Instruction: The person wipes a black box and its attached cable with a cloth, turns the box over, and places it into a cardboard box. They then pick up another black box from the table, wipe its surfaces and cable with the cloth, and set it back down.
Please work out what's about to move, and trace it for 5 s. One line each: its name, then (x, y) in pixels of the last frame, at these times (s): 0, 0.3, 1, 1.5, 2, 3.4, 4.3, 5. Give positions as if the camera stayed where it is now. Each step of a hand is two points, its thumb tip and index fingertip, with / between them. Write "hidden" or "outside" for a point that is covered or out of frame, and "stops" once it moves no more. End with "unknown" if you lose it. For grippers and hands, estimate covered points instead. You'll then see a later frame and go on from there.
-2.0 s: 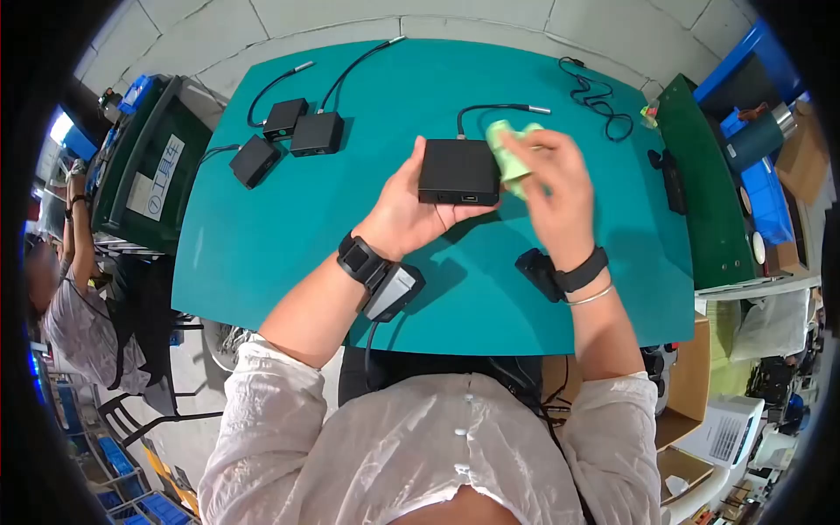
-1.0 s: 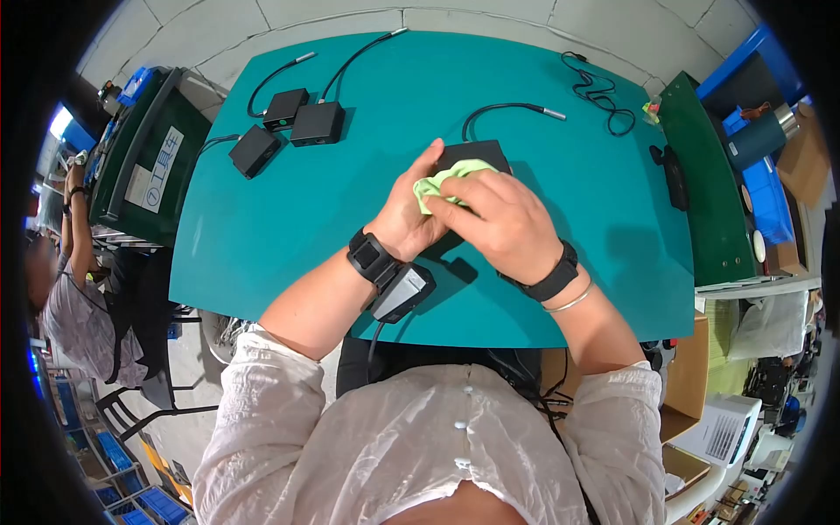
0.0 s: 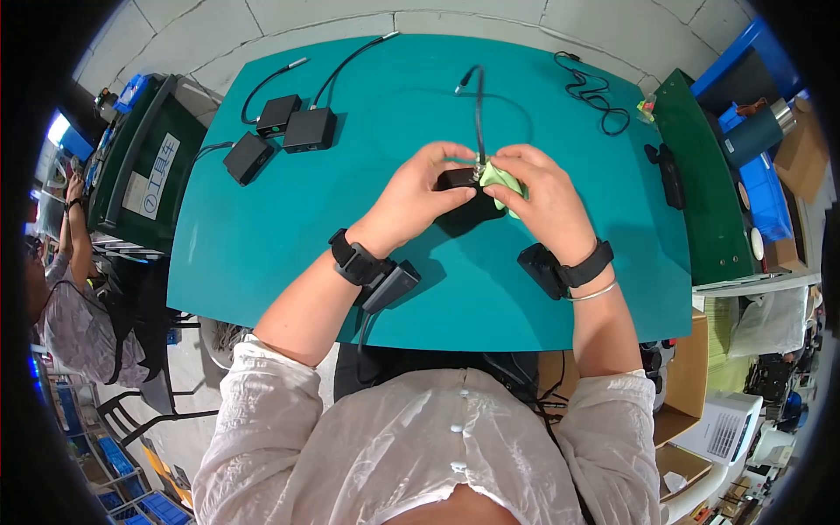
black box with attached cable: (459, 188) (448, 179) (487, 223) (474, 200) (443, 171) (455, 143) (473, 141) (443, 137)
light green cloth: (501, 182) (467, 160) (524, 192) (612, 147) (517, 163) (614, 164) stops
left hand: (472, 194)/(473, 157) (466, 191)/(458, 137) (483, 230)/(487, 135) (468, 171)/(476, 147) (430, 144)/(454, 133) (419, 132)/(447, 120) (443, 152)/(458, 127) (413, 136)/(410, 114)
right hand: (496, 184)/(495, 164) (476, 189)/(469, 168) (509, 169)/(501, 165) (632, 133)/(628, 125) (496, 192)/(490, 181) (543, 147)/(537, 162) (559, 146)/(550, 155) (561, 146)/(553, 153)

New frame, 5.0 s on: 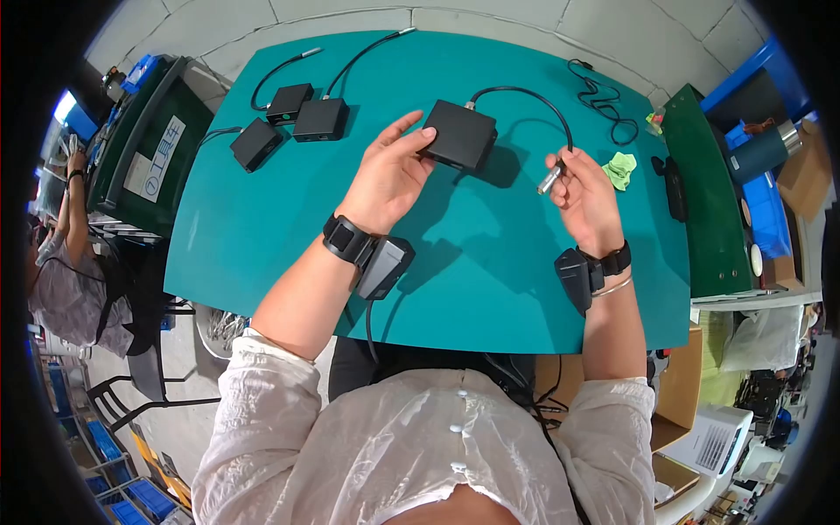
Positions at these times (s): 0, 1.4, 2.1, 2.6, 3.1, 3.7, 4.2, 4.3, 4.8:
black box with attached cable: (458, 135) (414, 112) (364, 82) (446, 104) (378, 94) (349, 103) (445, 116) (435, 109) (418, 109)
left hand: (429, 132)/(425, 110) (385, 110)/(395, 108) (321, 96)/(361, 87) (407, 105)/(435, 102) (344, 98)/(366, 99) (324, 102)/(348, 100) (419, 116)/(424, 111) (417, 113)/(422, 109) (405, 118)/(409, 113)
right hand: (573, 152)/(565, 158) (557, 161)/(544, 153) (537, 172)/(523, 181) (605, 151)/(596, 137) (596, 152)/(583, 126) (559, 248)/(539, 226) (610, 152)/(605, 137) (595, 151)/(599, 131) (586, 150)/(572, 137)

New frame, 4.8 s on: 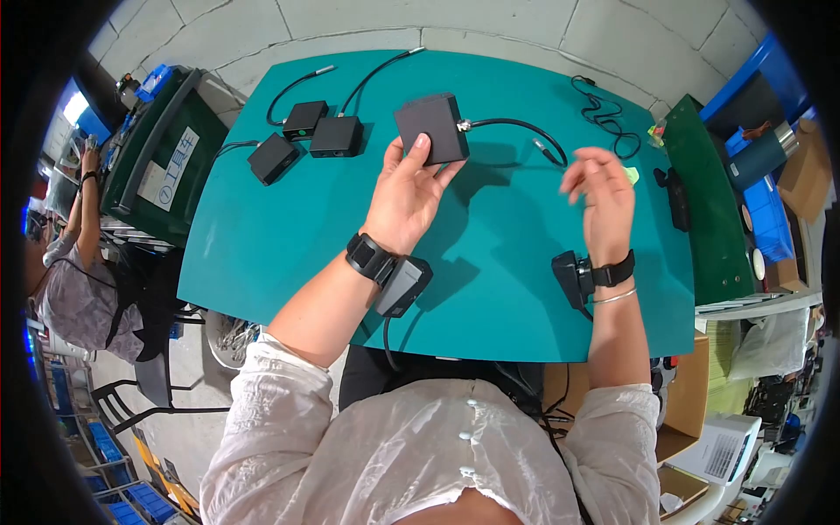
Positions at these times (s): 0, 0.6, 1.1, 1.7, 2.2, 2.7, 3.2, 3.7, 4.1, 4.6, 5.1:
black box with attached cable: (432, 129) (556, 187) (541, 224) (472, 192) (469, 224) (530, 238) (505, 167) (460, 141) (436, 141) (441, 135) (510, 226)
left hand: (420, 137)/(423, 132) (507, 196)/(541, 198) (496, 176)/(517, 218) (456, 163)/(485, 168) (467, 167)/(483, 177) (517, 241)/(533, 190) (486, 190)/(481, 156) (436, 140)/(443, 135) (397, 135)/(404, 135) (406, 132)/(411, 126) (489, 213)/(512, 179)
right hand: (589, 165)/(576, 153) (575, 159)/(549, 152) (548, 179)/(520, 176) (532, 193)/(505, 170) (533, 195)/(499, 185) (557, 170)/(543, 174) (611, 161)/(595, 148) (654, 162)/(635, 136) (576, 174)/(577, 162) (568, 178)/(575, 152) (661, 171)/(647, 158)

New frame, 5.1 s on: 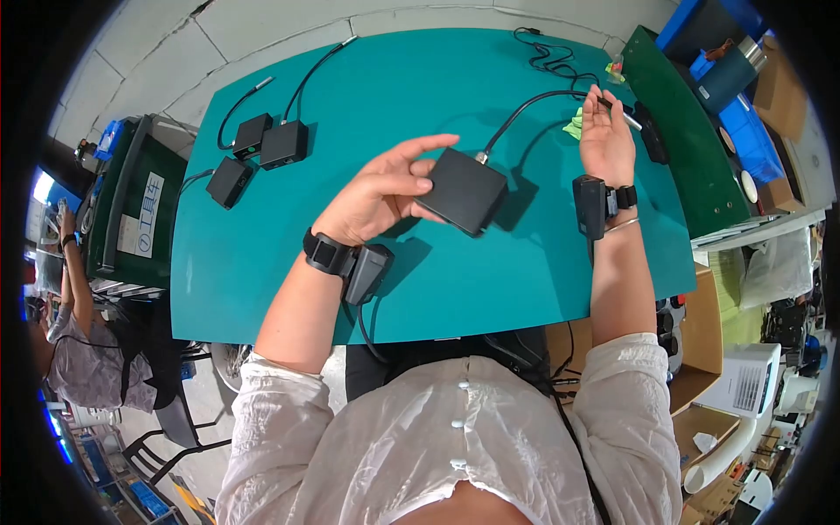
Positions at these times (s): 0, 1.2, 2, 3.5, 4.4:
black box with attached cable: (462, 192) (369, 117) (338, 103) (283, 127) (283, 127)
left hand: (431, 183)/(455, 142) (341, 120)/(355, 118) (320, 107)/(310, 87) (413, 141)/(422, 151) (379, 139)/(393, 136)
right hand: (622, 104)/(604, 93) (620, 95)/(604, 77) (541, 103)/(516, 107) (695, 212)/(680, 196) (618, 388)/(616, 394)

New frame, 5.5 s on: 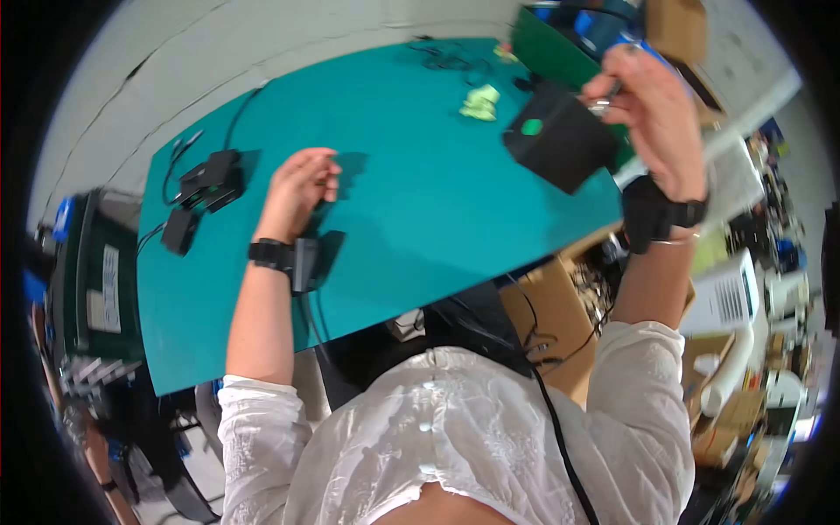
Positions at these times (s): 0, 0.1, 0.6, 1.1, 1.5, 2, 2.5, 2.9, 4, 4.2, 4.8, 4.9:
light green cloth: (480, 102) (480, 102) (480, 102) (453, 109) (327, 143) (312, 167) (394, 113) (302, 158) (356, 141) (343, 147) (345, 141) (315, 166)
black box with attached cable: (560, 138) (444, 112) (342, 167) (339, 162) (331, 174) (323, 144) (304, 150) (313, 146) (337, 161) (333, 170) (338, 162) (345, 149)
left hand: (318, 157)/(333, 154) (312, 153)/(332, 150) (307, 141)/(344, 132) (315, 145)/(346, 132) (313, 149)/(329, 136) (277, 153)/(313, 147) (273, 144)/(310, 121) (288, 163)/(311, 141) (322, 153)/(335, 137) (323, 155)/(333, 142) (313, 155)/(335, 140) (305, 168)/(324, 154)
right hand: (622, 58)/(601, 70) (480, 26)/(471, 44) (353, 111)/(354, 128) (455, 104)/(448, 100) (336, 186)/(320, 144) (342, 188)/(325, 182) (391, 119)/(382, 109) (342, 196)/(306, 169) (373, 147)/(342, 119) (373, 154)/(326, 136) (364, 148)/(339, 118) (344, 184)/(311, 164)

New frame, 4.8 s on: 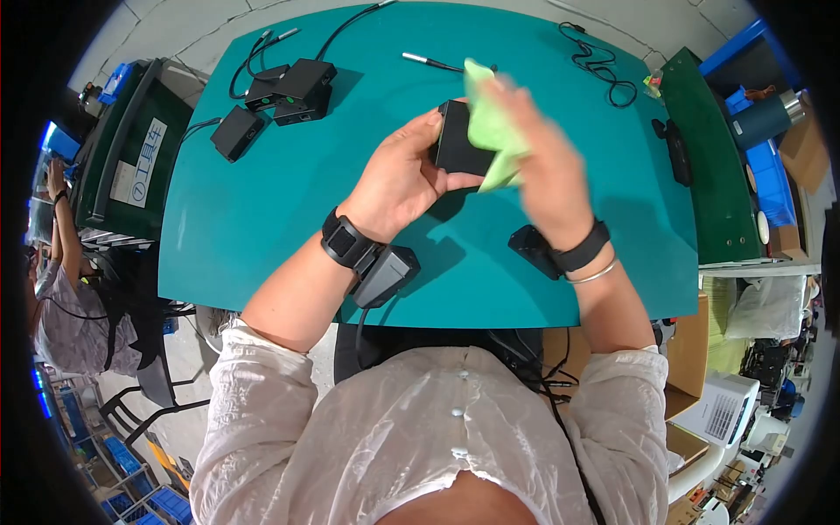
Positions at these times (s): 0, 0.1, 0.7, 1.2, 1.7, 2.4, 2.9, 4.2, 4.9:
light green cloth: (491, 125) (440, 136) (454, 127) (450, 172) (481, 124) (443, 120) (548, 111) (548, 111) hidden
black box with attached cable: (463, 138) (474, 123) (470, 117) (467, 114) (437, 112) (476, 92) (482, 148) (433, 116) (442, 117)
left hand: (437, 117)/(469, 109) (418, 124)/(446, 115) (419, 111)/(449, 100) (416, 107)/(447, 104) (396, 98)/(435, 93) (414, 105)/(453, 98) (468, 137)/(470, 110) (363, 80)/(441, 82) (413, 94)/(452, 118)
right hand: (510, 143)/(497, 93) (467, 173)/(437, 133) (477, 177)/(444, 143) (497, 168)/(469, 150) (496, 160)/(488, 105) (505, 153)/(478, 123) (520, 128)/(510, 116) (526, 127)/(477, 125) (561, 124)/(537, 65)

